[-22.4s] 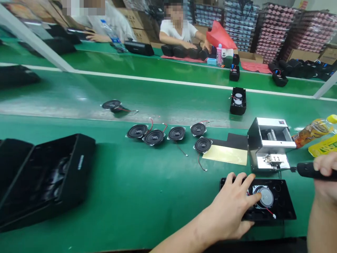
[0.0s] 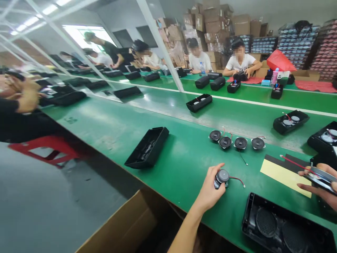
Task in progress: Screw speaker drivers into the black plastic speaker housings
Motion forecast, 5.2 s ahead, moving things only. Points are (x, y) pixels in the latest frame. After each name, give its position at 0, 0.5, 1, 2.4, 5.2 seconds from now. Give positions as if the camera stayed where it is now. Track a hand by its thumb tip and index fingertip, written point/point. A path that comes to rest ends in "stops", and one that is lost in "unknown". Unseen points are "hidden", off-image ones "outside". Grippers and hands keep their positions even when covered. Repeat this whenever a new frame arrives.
black plastic speaker housing: (287, 228) (287, 228) (287, 228) (287, 228) (300, 228)
round speaker driver with wire: (222, 179) (235, 190) (272, 222) (272, 221) hidden
round speaker driver with wire: (321, 179) hidden hidden (298, 234) (309, 231)
left hand: (220, 183)/(224, 165) (231, 196)/(235, 183) (265, 231)/(271, 222) (267, 228)/(273, 225) outside/(317, 234)

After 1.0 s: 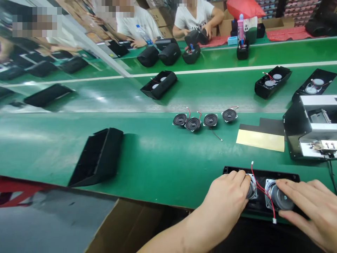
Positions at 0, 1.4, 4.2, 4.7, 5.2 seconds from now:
black plastic speaker housing: (262, 193) (262, 193) (274, 183) stops
round speaker driver with wire: hidden (272, 190) (283, 182) stops
left hand: (243, 197)/(249, 187) (244, 195)/(250, 190) (273, 206)/(288, 183) stops

